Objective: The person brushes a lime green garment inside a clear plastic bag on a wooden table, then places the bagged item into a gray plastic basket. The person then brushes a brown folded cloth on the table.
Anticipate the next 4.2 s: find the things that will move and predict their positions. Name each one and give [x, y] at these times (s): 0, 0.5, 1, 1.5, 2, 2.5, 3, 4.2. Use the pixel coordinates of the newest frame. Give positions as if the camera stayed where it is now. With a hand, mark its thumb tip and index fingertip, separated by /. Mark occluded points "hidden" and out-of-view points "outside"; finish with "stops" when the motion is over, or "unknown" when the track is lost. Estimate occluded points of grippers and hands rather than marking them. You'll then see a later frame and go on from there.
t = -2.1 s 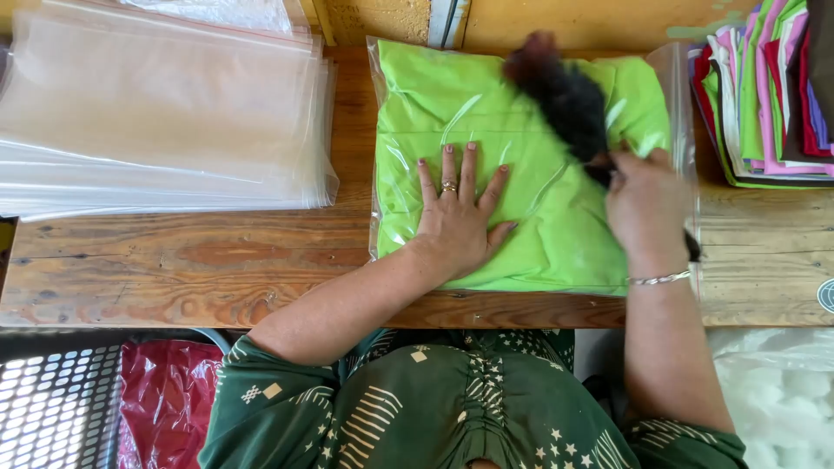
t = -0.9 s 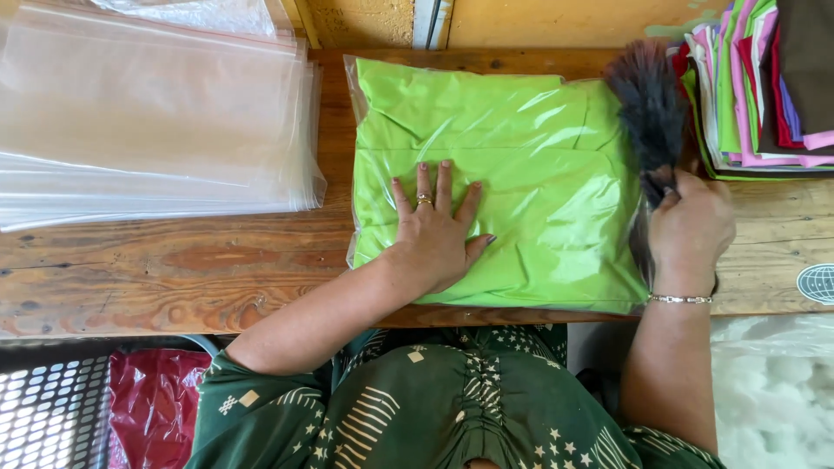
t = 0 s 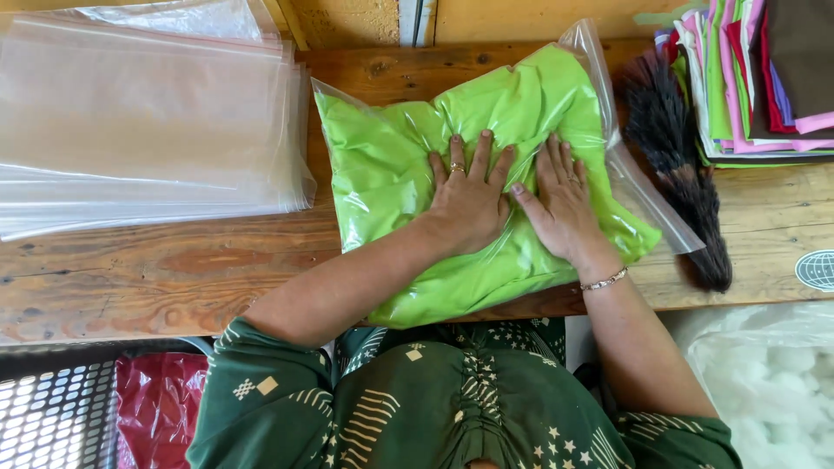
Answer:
lime green fabric item in clear zip bag: [485, 185] [473, 187] [474, 190] [476, 184] [470, 182] [474, 178] [499, 203] [510, 214]
left hand: [503, 197]/[510, 150] [508, 205]/[507, 156] [502, 203]/[502, 152] [512, 191]/[506, 132] [524, 207]/[525, 171] [457, 168]/[441, 102] [460, 241]/[430, 235] [476, 161]/[451, 139]
right hand: [512, 185]/[539, 146] [473, 231]/[491, 178] [516, 196]/[536, 154] [538, 199]/[567, 164] [529, 247]/[546, 214] [520, 268]/[559, 219] [616, 198]/[619, 184] [580, 150]/[577, 143]

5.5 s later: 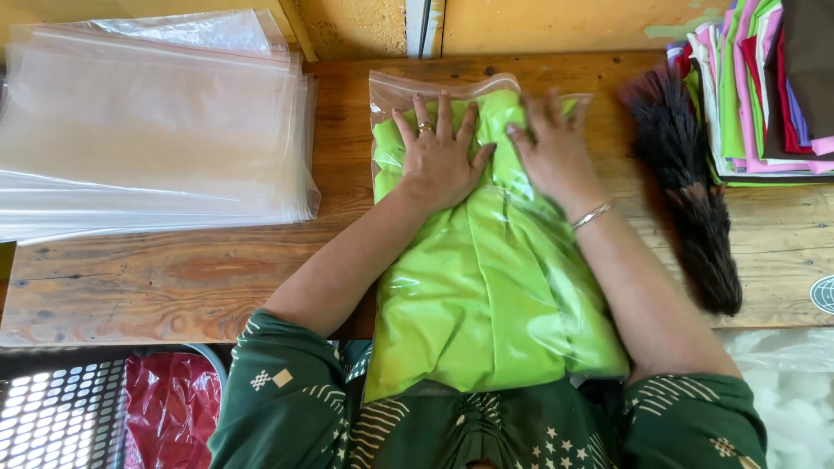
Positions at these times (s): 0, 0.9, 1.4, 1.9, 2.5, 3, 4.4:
lime green fabric item in clear zip bag: [493, 237] [494, 235] [496, 232] [532, 190] [503, 155] [508, 156] [489, 177]
left hand: [497, 144]/[475, 100] [498, 200]/[485, 153] [491, 195]/[472, 134] [489, 222]/[468, 201] [507, 218]/[496, 158] [512, 226]/[503, 169] [489, 147]/[481, 103]
right hand: [504, 127]/[519, 91] [515, 187]/[536, 144] [550, 201]/[582, 152] [607, 215]/[604, 198] [495, 230]/[513, 181] [515, 225]/[542, 173] [519, 152]/[546, 113]

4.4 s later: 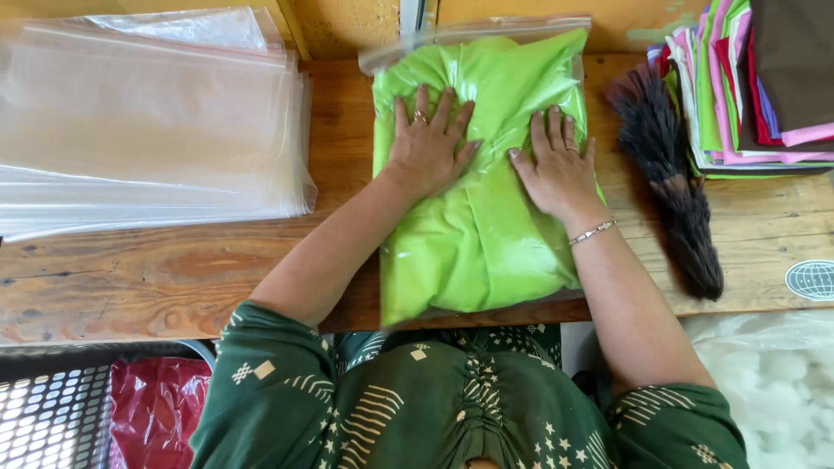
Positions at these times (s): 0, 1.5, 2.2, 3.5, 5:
lime green fabric item in clear zip bag: [482, 172] [474, 209] [482, 208] [492, 191] [483, 203]
dark feather duster: [669, 180] [669, 180] [669, 180] [669, 180] [532, 208]
left hand: [483, 142]/[473, 101] [475, 126]/[469, 86] [462, 121]/[452, 90] [485, 239]/[477, 189] [521, 305]/[539, 252]
right hand: [511, 147]/[535, 111] [484, 150]/[496, 110] [527, 130]/[548, 114] [482, 255]/[497, 205] [589, 245]/[578, 214]

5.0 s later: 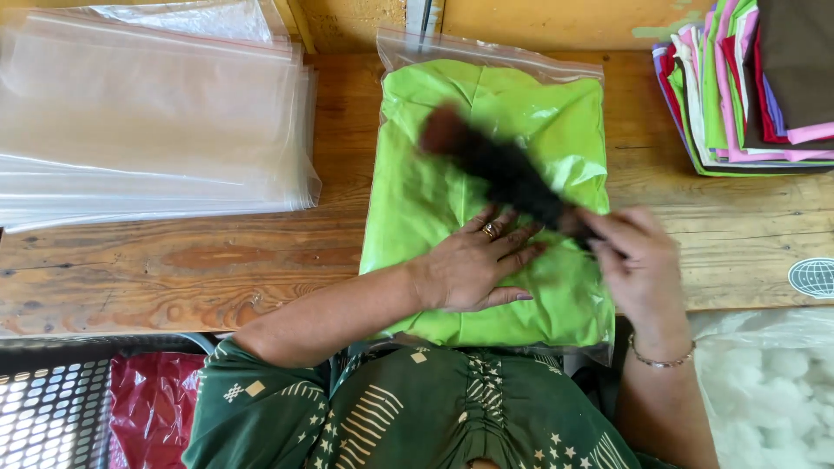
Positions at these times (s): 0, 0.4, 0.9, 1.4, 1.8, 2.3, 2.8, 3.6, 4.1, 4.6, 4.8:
lime green fabric item in clear zip bag: [490, 198] [492, 199] [489, 206] [491, 199] [488, 203] [501, 157] [489, 174] [490, 175] [491, 177] [495, 178] [499, 175]
dark feather duster: [541, 202] [612, 120] [523, 108] [648, 193] [565, 220] [617, 162] [624, 208] [542, 188] [572, 178] [579, 180] [480, 217]
left hand: [527, 300]/[546, 247] [526, 302]/[544, 253] [527, 281]/[540, 242] [465, 185]/[461, 142] [447, 188]/[390, 132] [448, 154]/[389, 86] [502, 220]/[480, 158] [503, 218]/[479, 161] [504, 218]/[463, 146] [484, 212]/[440, 139] [480, 214]/[434, 141]
right hand: [595, 240]/[585, 210] [640, 155]/[640, 134] [563, 127]/[555, 112] [667, 230]/[666, 217] [573, 267]/[599, 225] [626, 211]/[661, 194] [638, 260]/[639, 241] [574, 245]/[565, 215] [586, 244]/[590, 216] [591, 235]/[595, 211] [514, 264]/[503, 241]

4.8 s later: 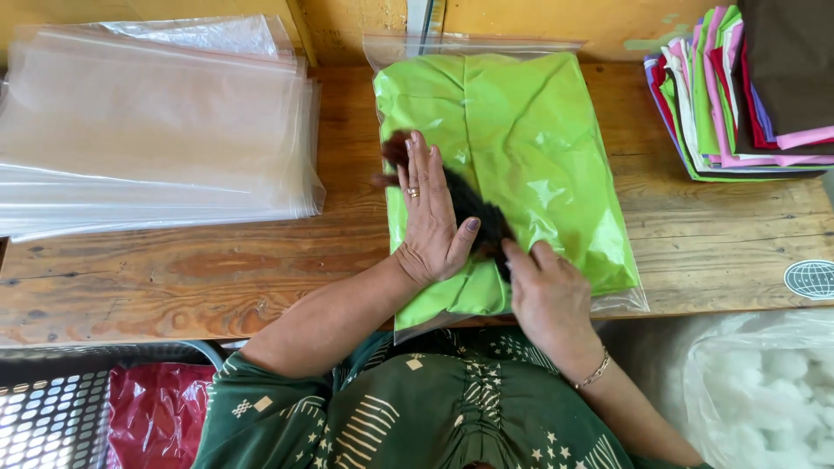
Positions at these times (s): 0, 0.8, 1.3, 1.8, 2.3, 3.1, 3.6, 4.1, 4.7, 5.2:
lime green fabric item in clear zip bag: [498, 180] [492, 177] [495, 182] [497, 182] [496, 179] [500, 192] [495, 207] [495, 215] [495, 211] [489, 214]
dark feather duster: [480, 221] [620, 176] [568, 177] [524, 178] [506, 189] [502, 192] [562, 159] [602, 150] [598, 159] [635, 161]
left hand: [480, 219]/[435, 148] [488, 216]/[448, 146] [491, 216]/[456, 149] [489, 222]/[453, 150] [494, 223]/[460, 152] [505, 245]/[485, 197] [497, 229]/[479, 208] [487, 207]/[467, 159] stops
right hand: [513, 268]/[503, 246] [634, 217]/[633, 202] [591, 219]/[588, 199] [554, 220]/[546, 193] [547, 232]/[537, 211] [542, 215]/[522, 195] [598, 197]/[599, 170] [624, 169]/[615, 149] [619, 192]/[613, 165] [605, 190]/[627, 186]

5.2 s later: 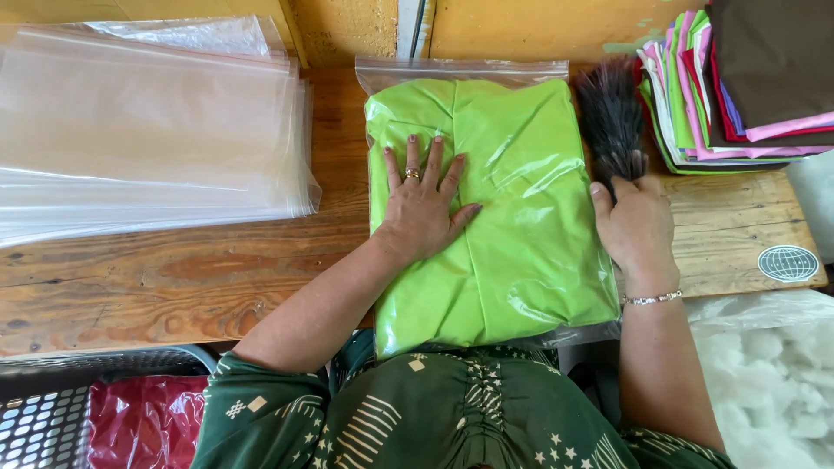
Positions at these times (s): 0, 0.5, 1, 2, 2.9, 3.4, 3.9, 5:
lime green fabric item in clear zip bag: [485, 208] [478, 214] [478, 211] [472, 195] [479, 187] [477, 181] [474, 176] [470, 189]
dark feather duster: [619, 156] [623, 161] [623, 161] [639, 158] [619, 144] [568, 136] [589, 148] [614, 190]
left hand: [480, 205]/[459, 158] [473, 184]/[443, 144] [423, 192]/[416, 145] [501, 170]/[452, 114] [486, 172]/[454, 125] [447, 170]/[407, 95] [445, 158]/[417, 94] [451, 170]/[430, 128]
right hand: [592, 184]/[612, 180] [561, 201]/[578, 210] [567, 186]/[579, 188] [653, 223]/[659, 203] [631, 218]/[637, 190] [587, 192]/[587, 169] [615, 213]/[612, 190] [637, 253]/[638, 232]

